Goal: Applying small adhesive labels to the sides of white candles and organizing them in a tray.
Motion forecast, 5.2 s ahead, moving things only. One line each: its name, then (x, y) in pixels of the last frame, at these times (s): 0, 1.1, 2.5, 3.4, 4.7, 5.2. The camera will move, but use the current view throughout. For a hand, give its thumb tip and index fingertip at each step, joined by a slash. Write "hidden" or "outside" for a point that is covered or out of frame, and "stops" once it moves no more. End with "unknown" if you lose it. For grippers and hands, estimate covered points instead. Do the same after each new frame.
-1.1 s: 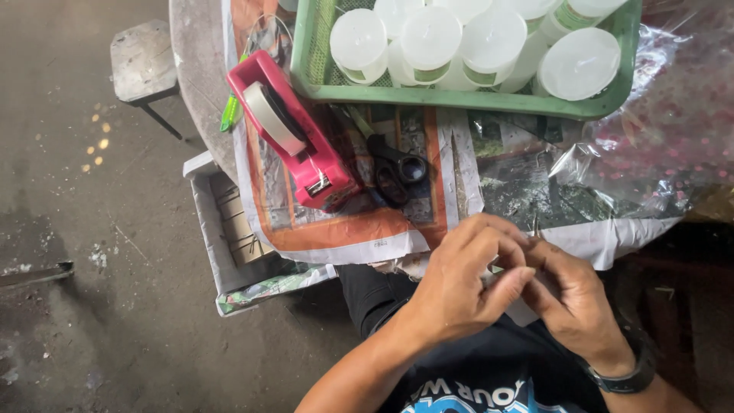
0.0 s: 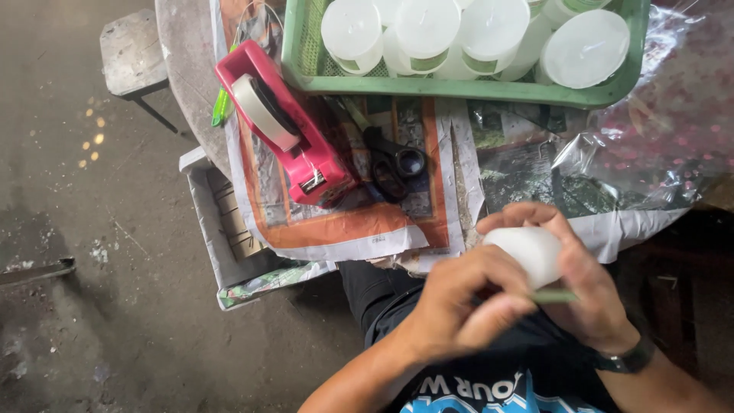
white candle: (524, 257) (520, 219) (548, 209) (533, 211) (542, 214) (544, 210)
small green label: (552, 296) (519, 241) (550, 227) (538, 232) (545, 238) (547, 230)
left hand: (525, 297)/(520, 296) (509, 247)/(484, 262) (503, 246)/(485, 247) (515, 242)/(488, 247) (470, 233)/(460, 237) (294, 170)/(304, 178)
right hand: (563, 249)/(508, 218) (545, 244)/(519, 188) (570, 237)/(532, 185) (557, 232)/(525, 181) (557, 240)/(533, 184) (560, 234)/(530, 183)

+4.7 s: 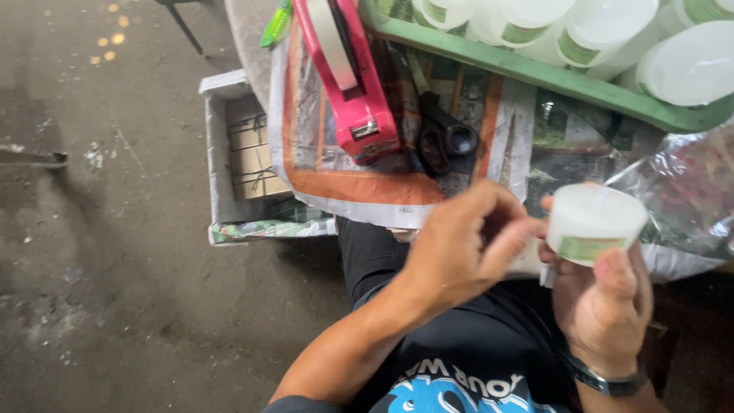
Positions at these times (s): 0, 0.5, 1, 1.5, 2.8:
white candle: (594, 224) (601, 219) (571, 213) (563, 215) (597, 229)
small green label: (589, 248) (597, 240) (580, 233) (552, 237) (595, 252)
left hand: (525, 221)/(510, 224) (351, 110)/(355, 123) (359, 156)/(355, 167) (521, 253)/(495, 250) (407, 141)/(373, 121)
right hand: (608, 252)/(588, 192) (618, 245)/(588, 190) (598, 234)/(555, 182) (581, 236)/(566, 184) (622, 256)/(580, 197)

